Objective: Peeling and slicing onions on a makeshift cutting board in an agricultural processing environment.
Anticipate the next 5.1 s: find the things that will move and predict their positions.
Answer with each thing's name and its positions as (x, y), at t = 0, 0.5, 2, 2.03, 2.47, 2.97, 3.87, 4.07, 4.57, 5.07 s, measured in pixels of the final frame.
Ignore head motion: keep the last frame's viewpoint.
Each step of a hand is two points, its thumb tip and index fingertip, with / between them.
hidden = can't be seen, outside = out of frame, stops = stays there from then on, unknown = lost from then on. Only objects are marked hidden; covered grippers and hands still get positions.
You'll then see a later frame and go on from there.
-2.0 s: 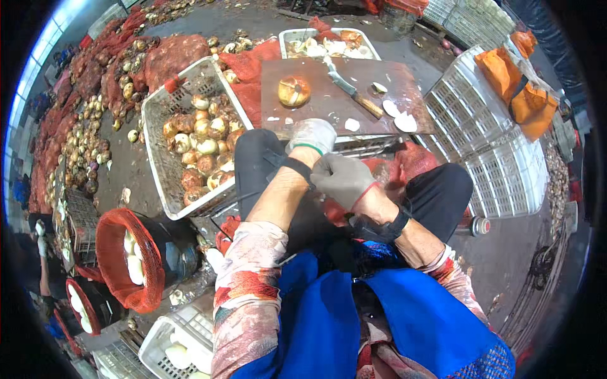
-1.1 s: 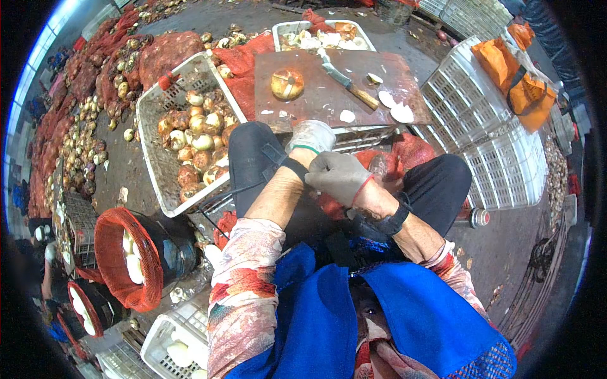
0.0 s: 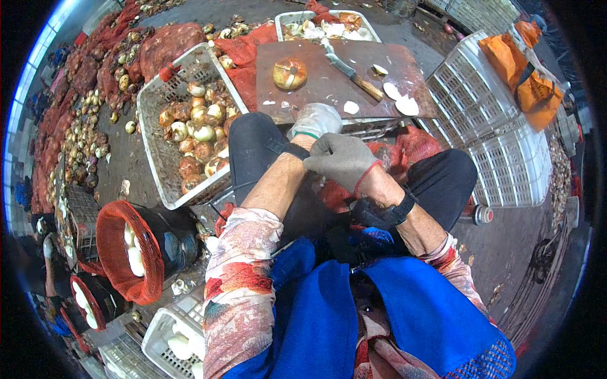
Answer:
left hand: (330, 128)/(326, 125) (327, 130)/(324, 129) (377, 144)/(379, 134) (382, 147)/(385, 136) (389, 207)/(392, 198) (388, 182)/(405, 188) (371, 229)/(392, 202) (320, 62)/(340, 36) outside (184, 3)/outside
right hand: (309, 167)/(320, 162) (314, 187)/(327, 186) (349, 117)/(349, 107) (342, 118)/(340, 109) (332, 160)/(318, 146) (311, 199)/(294, 181) (326, 177)/(295, 170) (335, 125)/(316, 99) (291, 175)/(264, 121) (294, 152)/(279, 115)

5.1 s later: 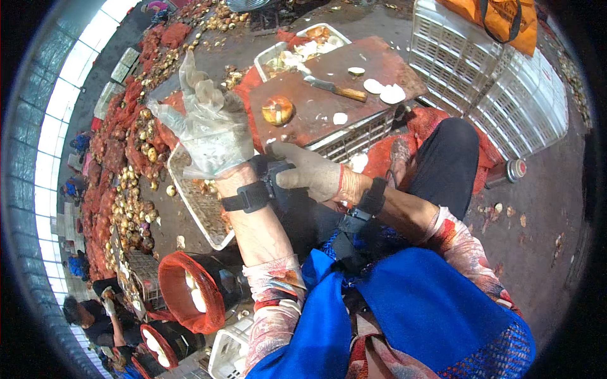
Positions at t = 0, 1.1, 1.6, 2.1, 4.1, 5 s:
brown-skinned onion: (278, 111) (279, 106) (290, 99) (290, 100) (296, 94) (297, 107)
curved knife with wooden handle: (336, 89) (335, 90) (333, 116) (340, 113) (322, 115) hidden
left hand: (154, 112)/(186, 61) (262, 122)/(271, 97) (280, 112)/(289, 84) (280, 107)/(289, 86) (285, 95)/(291, 78) (298, 104)/(300, 90)
right hand: (273, 180)/(266, 152) (341, 95)/(340, 88) (341, 116)/(337, 117) (345, 115)/(343, 117) (317, 114)/(321, 112) (321, 116)/(320, 112)

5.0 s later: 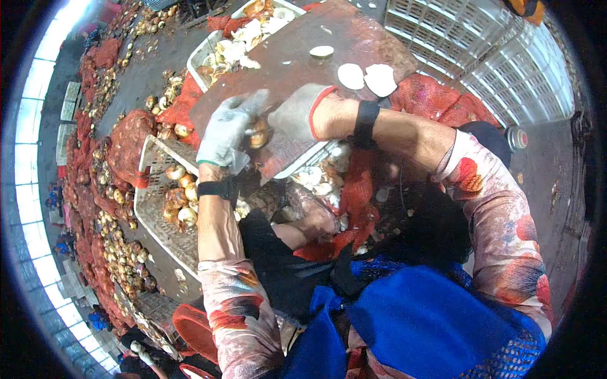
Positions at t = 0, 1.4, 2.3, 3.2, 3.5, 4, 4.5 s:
brown-skinned onion: (257, 132) (251, 115) (240, 127) (245, 123) (247, 132) stops
curved knife with wooden handle: hidden (286, 121) (271, 134) (283, 161) (287, 117) (268, 133) (260, 126)
left hand: (256, 117)/(254, 95) (242, 111)/(241, 83) (218, 100)/(239, 109) (229, 120)/(229, 95) (230, 113)/(236, 109) (228, 104)/(232, 99) (235, 117)/(235, 95)
right hand: (291, 129)/(289, 120) (300, 122)/(285, 113) (283, 138)/(280, 135) (303, 160)/(302, 154) (283, 137)/(289, 127) (279, 157)/(281, 152) (273, 147)/(275, 141)

